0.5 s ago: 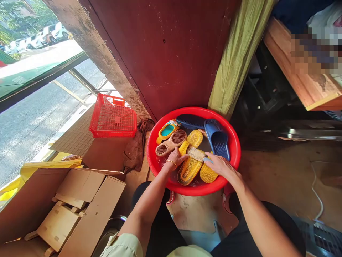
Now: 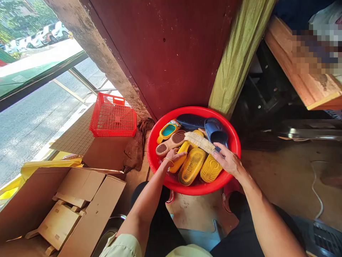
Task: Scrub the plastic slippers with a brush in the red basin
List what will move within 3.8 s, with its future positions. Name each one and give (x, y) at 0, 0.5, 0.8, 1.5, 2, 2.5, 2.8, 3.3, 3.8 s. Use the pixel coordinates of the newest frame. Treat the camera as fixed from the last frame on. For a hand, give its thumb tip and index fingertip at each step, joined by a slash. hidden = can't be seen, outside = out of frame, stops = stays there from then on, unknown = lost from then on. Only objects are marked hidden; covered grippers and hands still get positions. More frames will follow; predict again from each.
long-handled scrub brush: (205, 146) (198, 150) (199, 157) (198, 156) (196, 160) (201, 149) (203, 147) (200, 153) (193, 161)
small yellow slipper with green charm: (182, 153) (180, 156) (181, 160) (182, 159) (182, 160) (188, 150) (189, 150) (185, 154) (184, 155)
right hand: (214, 154)/(213, 145) (208, 158)/(205, 151) (205, 164)/(201, 154) (202, 163)/(200, 155) (203, 169)/(197, 157) (204, 160)/(203, 150) (207, 158)/(205, 152) (206, 161)/(202, 155) (200, 166)/(195, 157)

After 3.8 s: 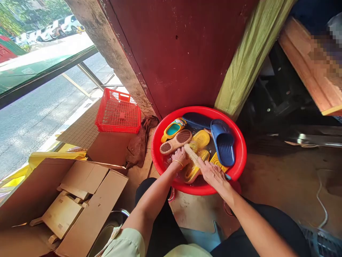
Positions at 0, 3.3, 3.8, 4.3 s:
long-handled scrub brush: (197, 160) (204, 146) (197, 150) (204, 149)
small yellow slipper with green charm: (188, 154) (191, 150) (186, 147) (187, 147)
left hand: (190, 161)/(185, 148) (185, 140)/(193, 143) (183, 141)/(190, 142) unknown
right hand: (204, 166)/(199, 157) (205, 158)/(205, 148) (202, 163)/(201, 153) (207, 162)/(207, 150)

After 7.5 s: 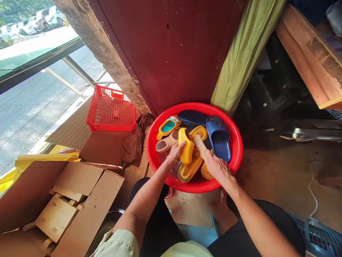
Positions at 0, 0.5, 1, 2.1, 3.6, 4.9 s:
long-handled scrub brush: (203, 148) (199, 147) (195, 148) (195, 146) (198, 146) (201, 143)
left hand: (186, 141)/(186, 142) (183, 144)/(181, 144) (182, 140)/(181, 140) (188, 142)/(184, 140) (192, 148)/(185, 139) (191, 145)/(187, 139)
right hand: (204, 159)/(205, 153) (202, 157)/(201, 152) (198, 157)/(198, 148) (198, 157)/(199, 148) (200, 156)/(202, 147) (203, 154)/(204, 145)

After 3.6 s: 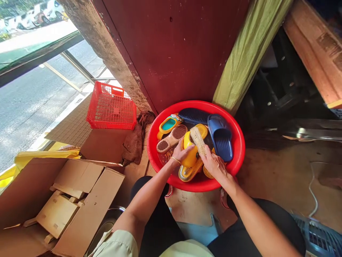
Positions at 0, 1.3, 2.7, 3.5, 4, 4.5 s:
left hand: (194, 146)/(187, 138) (193, 143)/(189, 138) stops

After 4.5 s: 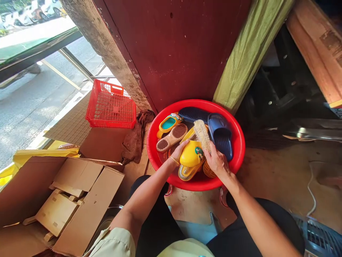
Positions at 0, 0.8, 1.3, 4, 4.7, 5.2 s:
long-handled scrub brush: (204, 139) (204, 145) (202, 147) (200, 145) stops
right hand: (205, 151)/(208, 141) (206, 155)/(208, 146) (206, 156)/(206, 149) (203, 157)/(205, 145) stops

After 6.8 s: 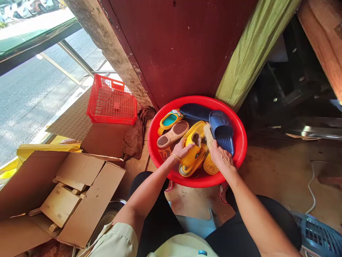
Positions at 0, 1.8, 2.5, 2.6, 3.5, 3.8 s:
long-handled scrub brush: (210, 139) (204, 145) (195, 147) (194, 144) (208, 140) (201, 143)
small yellow slipper with green charm: hidden hidden (183, 143) (183, 139) (195, 136) (186, 138)
right hand: (211, 149)/(213, 143) (208, 154)/(208, 144) (199, 159)/(197, 147) (198, 158)/(196, 146) (208, 148)/(209, 142) (203, 152)/(203, 142)

